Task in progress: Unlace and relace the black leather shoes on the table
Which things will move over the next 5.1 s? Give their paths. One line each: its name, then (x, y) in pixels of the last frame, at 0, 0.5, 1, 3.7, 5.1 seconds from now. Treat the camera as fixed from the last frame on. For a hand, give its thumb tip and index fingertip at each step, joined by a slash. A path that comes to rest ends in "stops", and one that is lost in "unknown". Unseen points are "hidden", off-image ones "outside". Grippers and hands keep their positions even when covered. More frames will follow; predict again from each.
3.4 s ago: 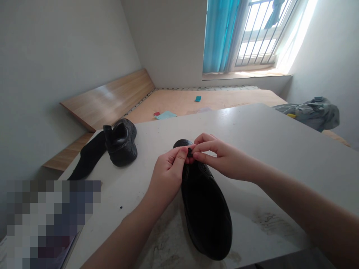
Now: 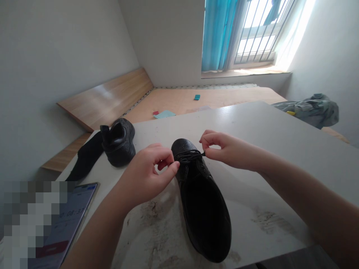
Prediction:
black leather shoe: (118, 143) (118, 143) (118, 143) (118, 143) (173, 164)
left hand: (177, 162)/(169, 174) (182, 164)/(173, 176) (179, 167)/(166, 178) (174, 166)/(189, 167) (120, 138)/(118, 129)

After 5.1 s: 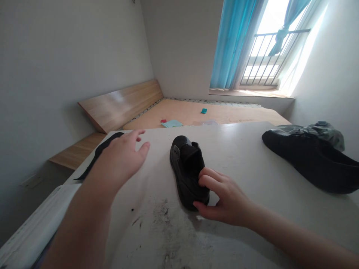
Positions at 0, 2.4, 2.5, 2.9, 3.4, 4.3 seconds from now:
black leather shoe: (188, 172) (195, 186) (199, 183) (198, 182) (197, 182) (203, 190)
black insole: (100, 152) (230, 163) (226, 156) (240, 191) (253, 197) (223, 168)
left hand: (145, 142)/(142, 134) (217, 161)/(220, 158) (202, 167)/(198, 150) unknown
right hand: (196, 201)/(203, 194) (231, 151)/(215, 160) (224, 157)/(214, 152) (233, 170)/(229, 184) (242, 193)/(243, 171) (234, 186)/(233, 165)

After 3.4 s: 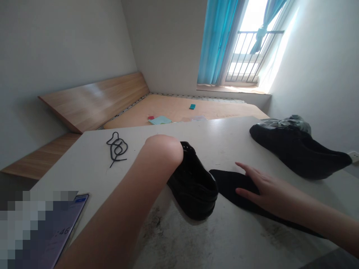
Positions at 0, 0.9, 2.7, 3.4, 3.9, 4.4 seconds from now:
black leather shoe: (192, 185) (200, 194) (194, 195) (194, 195) (194, 195) (201, 199)
black insole: (252, 196) hidden hidden (254, 201) (234, 189) (250, 197)
left hand: (169, 162)/(172, 166) (197, 153)/(181, 162) (211, 148)/(193, 157) (196, 161)/(190, 165) (197, 162)/(196, 163) (187, 168)/(182, 162)
right hand: (237, 190)/(236, 167) (237, 190)/(232, 164) (276, 204)/(271, 169) unknown

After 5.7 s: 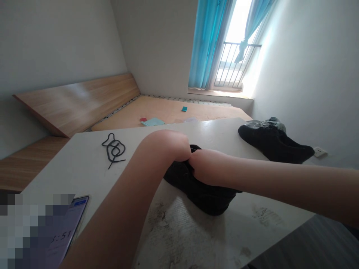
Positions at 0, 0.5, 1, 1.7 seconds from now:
black leather shoe: (199, 190) (197, 189) (200, 185) (202, 180)

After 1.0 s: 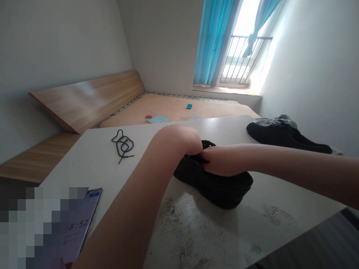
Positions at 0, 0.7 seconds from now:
right hand: (202, 164)/(200, 163) (237, 168)/(231, 174)

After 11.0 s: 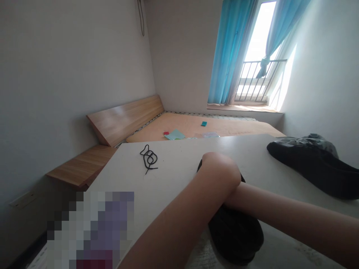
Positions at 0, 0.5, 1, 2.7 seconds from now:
black shoelace: (149, 158) (154, 158) hidden (183, 138)

